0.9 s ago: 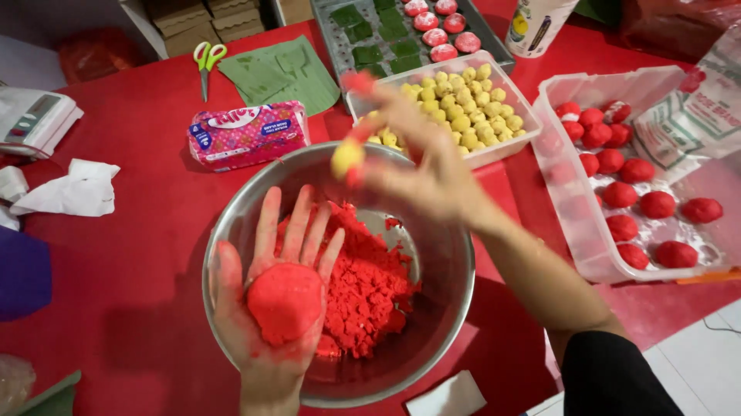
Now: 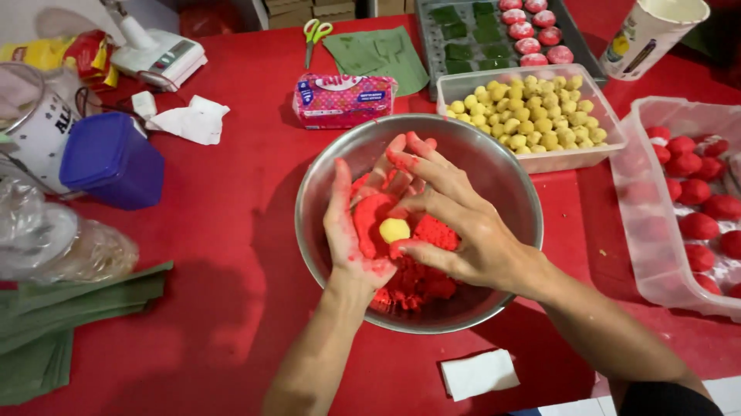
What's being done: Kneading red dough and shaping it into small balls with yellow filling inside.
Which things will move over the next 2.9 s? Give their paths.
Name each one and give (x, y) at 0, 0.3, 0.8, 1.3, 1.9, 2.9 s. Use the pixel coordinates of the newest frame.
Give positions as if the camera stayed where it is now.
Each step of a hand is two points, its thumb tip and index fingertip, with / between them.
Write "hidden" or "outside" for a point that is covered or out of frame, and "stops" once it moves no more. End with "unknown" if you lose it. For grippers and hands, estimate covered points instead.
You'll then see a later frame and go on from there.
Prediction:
flattened red dough piece: (373, 224) (373, 230) (388, 234) (389, 234) (378, 226) (372, 229)
yellow filling ball: (395, 230) (392, 232) (399, 236) (397, 240) hidden (375, 229)
left hand: (341, 159)/(404, 137) (343, 164)/(411, 142) (379, 210)/(383, 130) (381, 225)/(380, 126) (353, 211)/(381, 113) (358, 196)/(385, 118)
right hand: (402, 251)/(396, 211) (399, 254)/(385, 197) (401, 251)/(388, 204) (398, 246)/(393, 224) (394, 240)/(386, 233) (380, 238)/(380, 198)

